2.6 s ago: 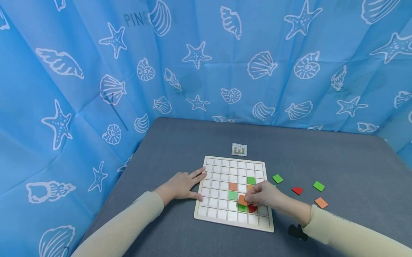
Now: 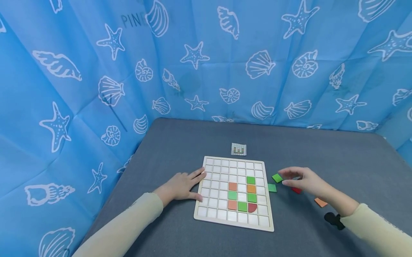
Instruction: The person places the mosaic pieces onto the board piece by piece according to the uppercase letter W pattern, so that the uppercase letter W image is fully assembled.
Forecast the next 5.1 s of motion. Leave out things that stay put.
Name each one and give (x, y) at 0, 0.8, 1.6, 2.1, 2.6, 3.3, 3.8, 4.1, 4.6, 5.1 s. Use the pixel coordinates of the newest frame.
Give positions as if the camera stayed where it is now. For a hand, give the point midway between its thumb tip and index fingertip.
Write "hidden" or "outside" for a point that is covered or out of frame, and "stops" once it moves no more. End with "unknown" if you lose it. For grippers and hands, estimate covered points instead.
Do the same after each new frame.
green square tile: (277, 178) (277, 178) (280, 178) (275, 175) (265, 176) (253, 180) (242, 191) (237, 195) (231, 198) (225, 203)
right hand: (283, 178) (280, 178) (284, 179) (281, 175) (271, 175) (257, 179) (246, 190) (243, 194) (237, 197) (230, 199)

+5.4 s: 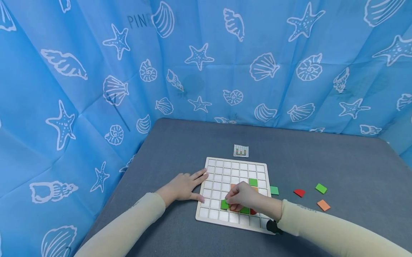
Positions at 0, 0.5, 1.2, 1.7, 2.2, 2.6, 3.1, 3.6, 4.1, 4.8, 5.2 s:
red quarter-circle tile: (299, 193) (299, 193) (299, 193) (299, 193) (299, 193) (299, 193) (299, 193) (300, 192) (301, 193) (294, 185) (286, 181)
right hand: (229, 202) (230, 202) (252, 189) (282, 175) (301, 174) (307, 178) (306, 191) (302, 195) (303, 196) (298, 185) (289, 179)

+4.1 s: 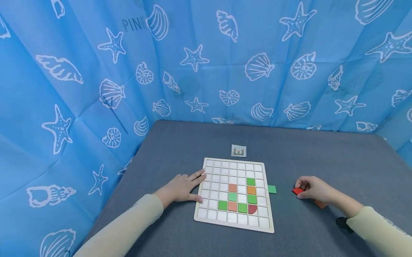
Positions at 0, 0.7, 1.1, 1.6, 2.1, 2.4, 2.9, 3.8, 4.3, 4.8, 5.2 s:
red quarter-circle tile: (297, 191) (291, 183) (282, 179) (271, 177) (260, 178) (255, 178) (243, 181) (229, 192) (221, 196) (215, 202) (214, 204)
right hand: (301, 194) (295, 183) (287, 177) (273, 175) (263, 176) (257, 177) (247, 181) (233, 192) (226, 197) (220, 201) (218, 201)

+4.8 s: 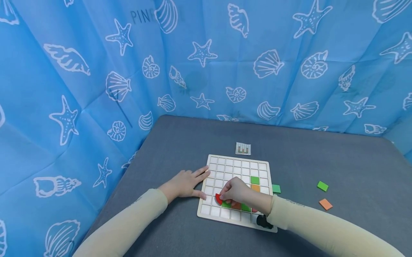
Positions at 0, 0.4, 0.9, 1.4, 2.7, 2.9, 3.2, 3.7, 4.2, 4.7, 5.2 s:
right hand: (224, 198) (222, 199) (224, 199) (221, 200) (223, 207) (226, 202) (243, 192) (272, 184) (298, 174) (286, 182) (281, 188)

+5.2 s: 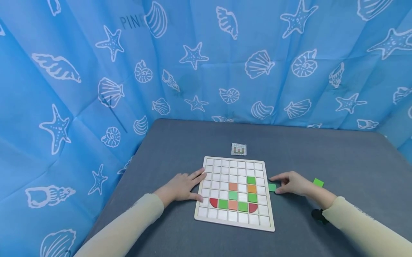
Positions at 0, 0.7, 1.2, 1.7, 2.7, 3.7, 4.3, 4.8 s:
mint green square tile: (272, 187) (273, 189) (273, 181) (261, 179) (237, 176) (219, 190) (215, 193) (214, 193)
right hand: (277, 187) (278, 190) (277, 181) (265, 178) (242, 175) (224, 187) stops

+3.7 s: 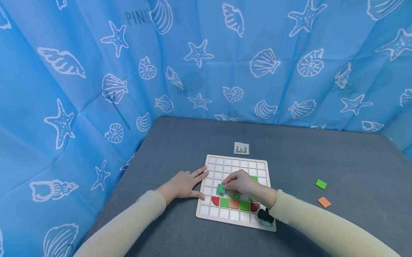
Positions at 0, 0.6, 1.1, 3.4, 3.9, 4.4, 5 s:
orange square tile: hidden hidden hidden (324, 202) (324, 202) (319, 199) (294, 177)

